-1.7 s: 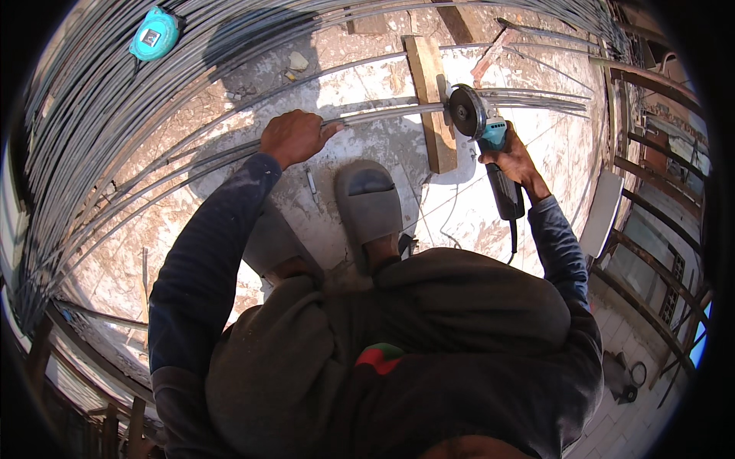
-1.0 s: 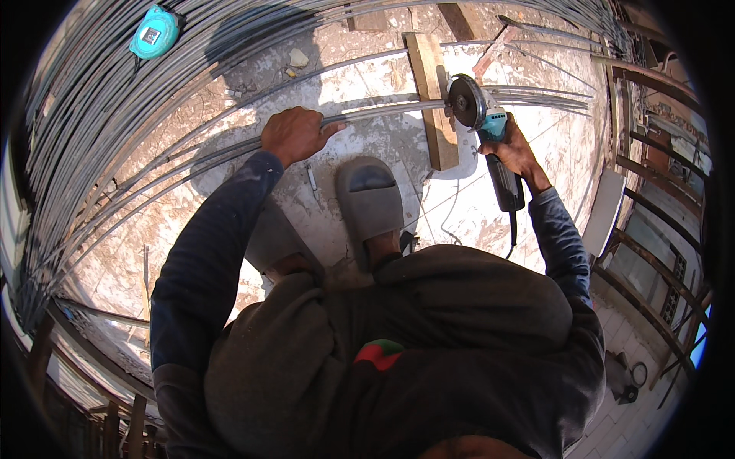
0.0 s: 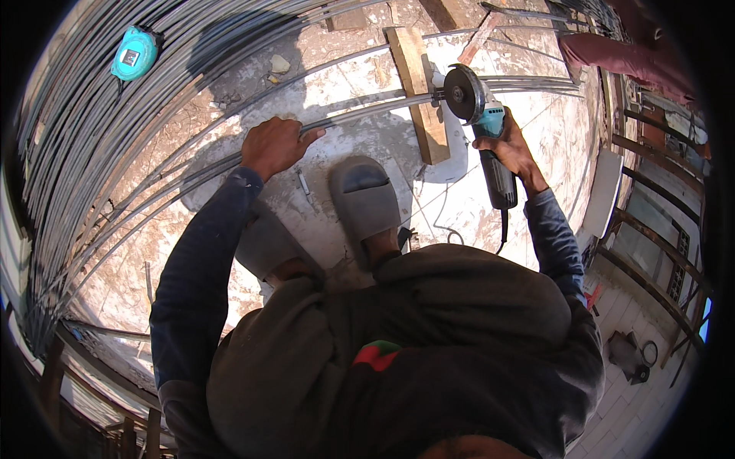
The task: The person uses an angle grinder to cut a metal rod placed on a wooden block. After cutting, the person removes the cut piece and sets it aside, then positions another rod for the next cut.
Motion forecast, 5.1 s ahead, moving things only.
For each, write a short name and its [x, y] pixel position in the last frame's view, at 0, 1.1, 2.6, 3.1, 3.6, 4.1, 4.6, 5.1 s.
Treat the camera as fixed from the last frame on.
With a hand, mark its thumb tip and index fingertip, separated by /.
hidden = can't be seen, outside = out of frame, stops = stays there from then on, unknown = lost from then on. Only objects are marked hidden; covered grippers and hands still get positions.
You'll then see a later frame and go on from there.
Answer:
teal and black angle grinder: [488, 127] [474, 122] [469, 121] [468, 128] [475, 135] [479, 137] [478, 132] [479, 125]
right hand: [477, 145]/[487, 111] [467, 141]/[478, 104] [464, 138]/[479, 104] [464, 144]/[478, 113] [469, 152]/[483, 119] [472, 153]/[482, 122] [473, 148]/[477, 113] [470, 140]/[478, 101]

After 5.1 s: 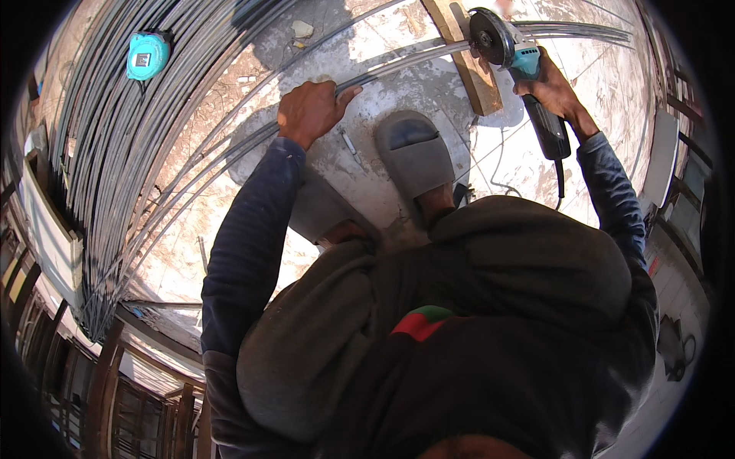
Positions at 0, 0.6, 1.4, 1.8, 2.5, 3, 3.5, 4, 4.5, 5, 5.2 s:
right hand: [519, 87]/[522, 45] [518, 88]/[522, 46] [517, 92]/[526, 59] [516, 94]/[526, 58] [516, 88]/[525, 52] [516, 85]/[526, 45] [518, 84]/[522, 43] [518, 88]/[529, 56] [523, 94]/[528, 59] [524, 101]/[530, 64] [522, 102]/[531, 68]

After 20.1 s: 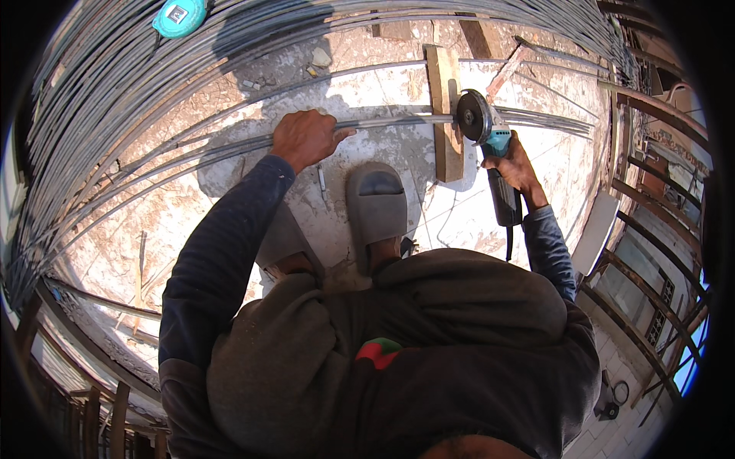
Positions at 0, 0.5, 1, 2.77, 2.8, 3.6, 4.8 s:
teal and black angle grinder: [495, 149] [496, 152] [495, 150] [514, 174] [513, 175] [497, 179] [489, 191]
small bunch of long steel rods: [341, 125] [341, 125] [342, 124] [338, 124] [336, 124] [326, 125] [333, 135]
left hand: [353, 134]/[321, 135] [353, 134]/[321, 135] [353, 132]/[322, 133] [350, 133]/[318, 133] [349, 133]/[317, 133] [337, 132]/[306, 133] [348, 144]/[309, 142]
right hand: [487, 163]/[498, 133] [487, 166]/[498, 135] [487, 164]/[497, 135] [509, 176]/[508, 170] [509, 177]/[507, 169] [502, 173]/[488, 170] [477, 183]/[488, 199]

